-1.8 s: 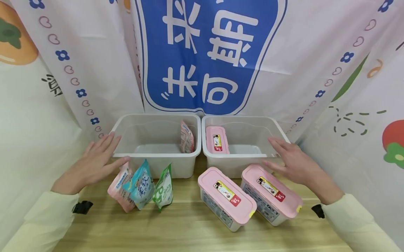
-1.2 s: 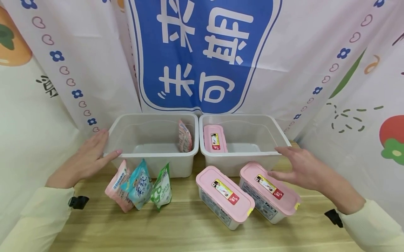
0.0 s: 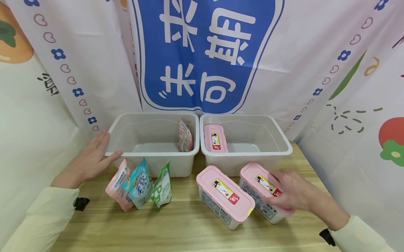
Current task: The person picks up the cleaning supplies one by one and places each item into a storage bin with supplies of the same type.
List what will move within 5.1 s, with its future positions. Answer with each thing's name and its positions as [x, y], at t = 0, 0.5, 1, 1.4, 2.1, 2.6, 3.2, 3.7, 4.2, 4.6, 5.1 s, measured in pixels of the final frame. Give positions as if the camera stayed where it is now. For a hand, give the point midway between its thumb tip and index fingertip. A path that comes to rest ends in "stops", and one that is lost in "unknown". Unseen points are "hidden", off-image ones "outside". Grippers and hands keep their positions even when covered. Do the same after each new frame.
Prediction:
white tub with pink lid: [268, 191] [267, 191] [267, 191] [265, 193] [270, 190] [272, 188] [273, 181] [275, 174] [274, 163] [269, 154] [262, 138]
right hand: [261, 190] [258, 190] [259, 188] [258, 190] [262, 186] [263, 184] [264, 174] [266, 167] [264, 156] [260, 146] [254, 131]

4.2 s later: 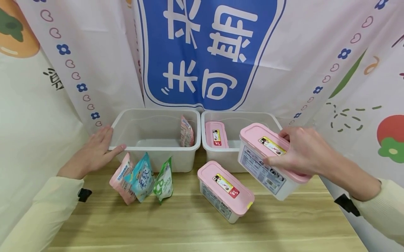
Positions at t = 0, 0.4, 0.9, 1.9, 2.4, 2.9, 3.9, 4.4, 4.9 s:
white tub with pink lid: [273, 158] [269, 149] [263, 133] [253, 118] [248, 117] [245, 121] [240, 130] [239, 132] [238, 133]
right hand: [264, 151] [261, 142] [255, 127] [245, 110] [241, 108] [237, 115] [233, 128] [231, 134] [230, 134]

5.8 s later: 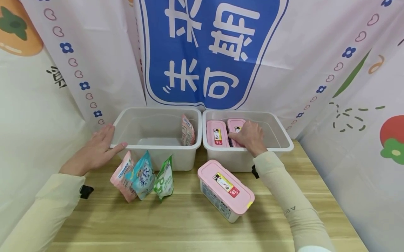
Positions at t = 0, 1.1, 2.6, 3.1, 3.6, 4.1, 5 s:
right hand: [230, 135] [229, 137] [231, 134] [230, 133] [222, 156] [212, 168] [216, 188]

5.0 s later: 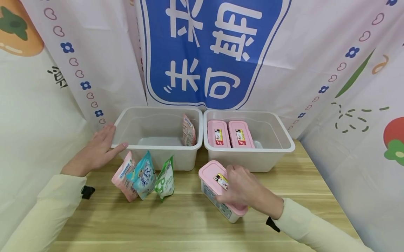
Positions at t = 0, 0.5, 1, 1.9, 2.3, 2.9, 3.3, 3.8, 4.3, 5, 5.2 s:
white tub with pink lid: [226, 191] [225, 191] [223, 192] [223, 195] [226, 196] [230, 196] [233, 195] [239, 190] [241, 186] [245, 176] [247, 173]
right hand: [217, 188] [217, 187] [215, 187] [216, 190] [217, 191] [221, 192] [224, 190] [230, 184] [231, 181] [234, 169] [236, 168]

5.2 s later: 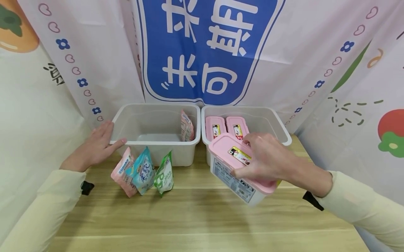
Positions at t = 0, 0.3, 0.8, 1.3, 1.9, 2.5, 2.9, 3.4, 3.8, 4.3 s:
white tub with pink lid: [244, 167] [245, 161] [251, 153] [258, 139] [268, 126] [277, 119] [279, 116] [273, 111] [269, 113] [267, 119]
right hand: [234, 162] [235, 155] [238, 144] [245, 128] [256, 116] [267, 111] [268, 108] [263, 103] [259, 106] [258, 114]

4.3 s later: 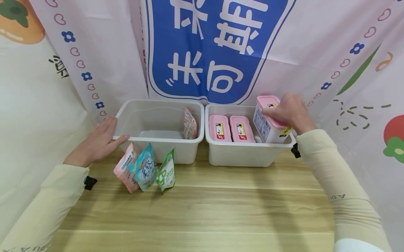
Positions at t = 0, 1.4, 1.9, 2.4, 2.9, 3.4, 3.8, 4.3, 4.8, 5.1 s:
white tub with pink lid: [272, 120] [265, 128] stops
right hand: [263, 114] [256, 129] [254, 130] [253, 131] [253, 132] [253, 133] [255, 134] [259, 125] [267, 122] [267, 129]

